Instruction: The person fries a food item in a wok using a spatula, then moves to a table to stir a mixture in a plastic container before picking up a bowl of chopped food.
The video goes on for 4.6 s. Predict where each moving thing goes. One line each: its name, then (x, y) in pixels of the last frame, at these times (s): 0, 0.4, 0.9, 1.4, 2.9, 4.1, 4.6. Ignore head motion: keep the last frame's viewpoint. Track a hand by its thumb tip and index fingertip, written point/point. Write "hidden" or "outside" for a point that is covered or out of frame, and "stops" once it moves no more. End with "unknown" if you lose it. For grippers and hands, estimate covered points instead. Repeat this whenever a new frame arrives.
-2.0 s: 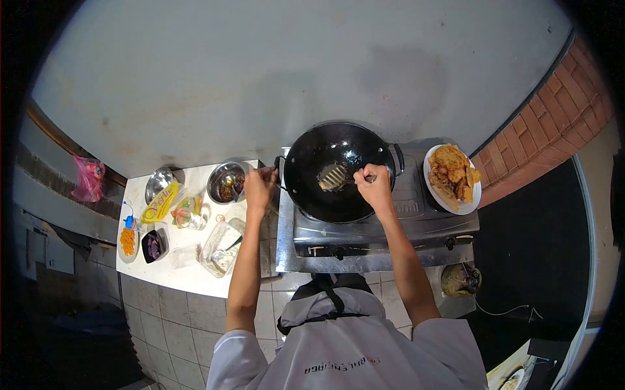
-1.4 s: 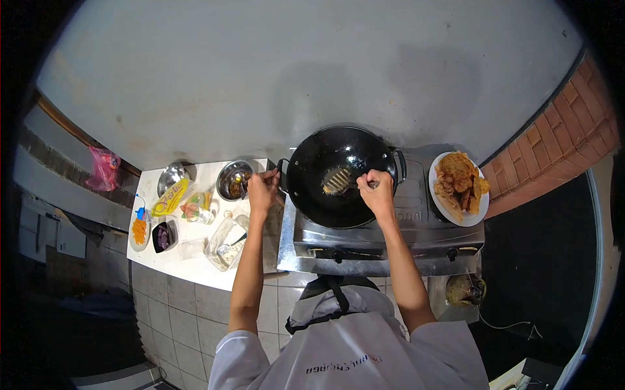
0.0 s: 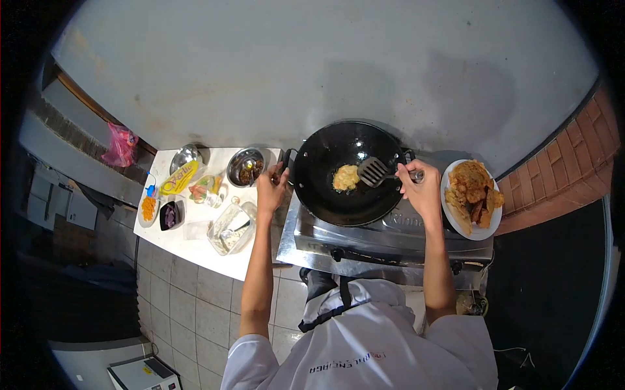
black slotted spatula: (386, 175) (385, 175) (375, 180) (373, 181) (365, 175) (381, 175) (371, 184)
right hand: (399, 166)/(401, 175) (390, 162)/(398, 168) (380, 163)/(388, 171) (383, 162)/(387, 174) (377, 160)/(381, 169) (401, 161)/(399, 171) (390, 168)/(390, 179)

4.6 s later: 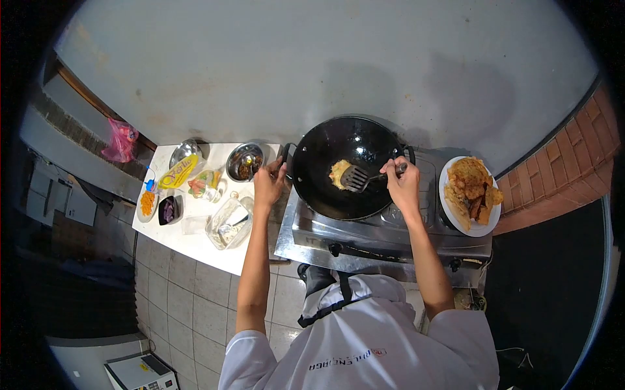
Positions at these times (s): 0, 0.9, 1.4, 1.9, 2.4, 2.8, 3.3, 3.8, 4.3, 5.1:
right hand: (389, 162)/(389, 173) (377, 149)/(379, 160) (374, 150)/(378, 159) (399, 149)/(399, 161) (378, 149)/(381, 159) (371, 149)/(375, 157) (382, 156)/(387, 167) (385, 160)/(389, 172) (374, 160)/(378, 169) (385, 159)/(389, 173)

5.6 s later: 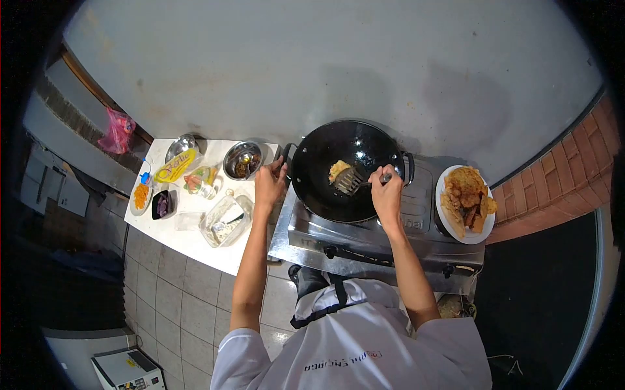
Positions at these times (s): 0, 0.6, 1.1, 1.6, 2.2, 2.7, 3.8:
right hand: (378, 168)/(380, 179) (379, 174)/(380, 187) (372, 171)/(375, 181) (370, 176)/(376, 183) (368, 176)/(373, 183) (366, 175)/(373, 183) (361, 180)/(365, 190)

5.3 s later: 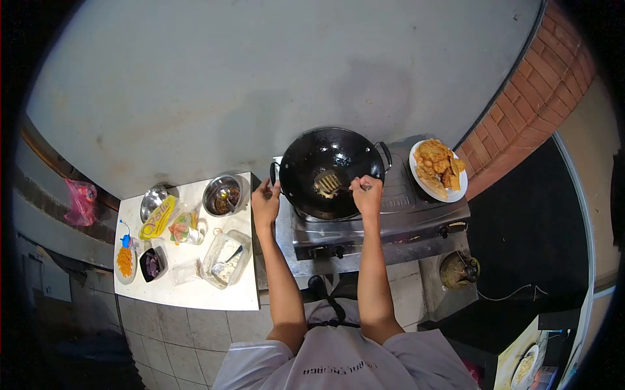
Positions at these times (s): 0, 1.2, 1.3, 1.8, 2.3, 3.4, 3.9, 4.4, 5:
black slotted spatula: (342, 187) (365, 176) (365, 176) (365, 176) (361, 174) (344, 170) (342, 172) stops
small golden fritter: (327, 183) (327, 183) (327, 183) (327, 183) (327, 183) (317, 175) (315, 174) stops
right hand: (354, 177)/(357, 187) (376, 173)/(375, 176) (374, 173)/(375, 176) (374, 173)/(375, 175) (370, 170)/(372, 170) (354, 167)/(356, 167) (350, 168)/(352, 167) (347, 169)/(349, 168) (345, 171)/(347, 169)

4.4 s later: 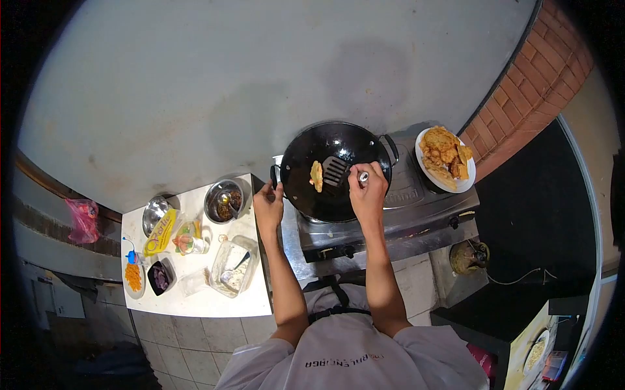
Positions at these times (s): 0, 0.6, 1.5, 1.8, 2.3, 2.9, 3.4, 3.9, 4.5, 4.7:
black slotted spatula: (346, 173) (344, 172) (336, 175) (351, 172) (345, 177) (343, 182) (343, 182) (342, 180) (369, 170) (367, 171)
small golden fritter: (316, 175) (315, 177) (320, 183) (330, 182) stops
right hand: (353, 170)/(355, 169) (350, 172)/(353, 170) (345, 171)/(346, 172) (365, 168)/(365, 170) (366, 169)/(363, 177) (362, 171)/(363, 178) (358, 168)/(361, 173) (359, 169)/(362, 174) (378, 167)/(380, 168) (374, 168)/(375, 170)

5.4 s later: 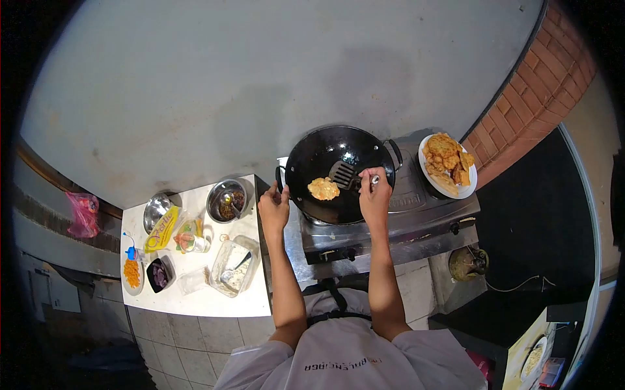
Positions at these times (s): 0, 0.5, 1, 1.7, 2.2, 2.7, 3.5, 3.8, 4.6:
black slotted spatula: (353, 176) (350, 176) (349, 184) (360, 183) (363, 176) (362, 179) (371, 175) (372, 170) (360, 172)
left hand: (287, 187)/(275, 182) (283, 188)/(273, 183) (282, 194)/(271, 190) (272, 205)/(263, 201) (281, 215)/(275, 210) (297, 213)/(291, 210) (290, 213)/(282, 209) (284, 198)/(277, 194) (277, 181)/(273, 184)
right hand: (364, 173)/(366, 174) (361, 173)/(362, 176) (360, 179)/(362, 181) (377, 178)/(376, 180) (391, 167)/(386, 169) (381, 171)/(376, 171) (390, 170)/(386, 168) (390, 165)/(387, 164) (379, 161)/(377, 164)

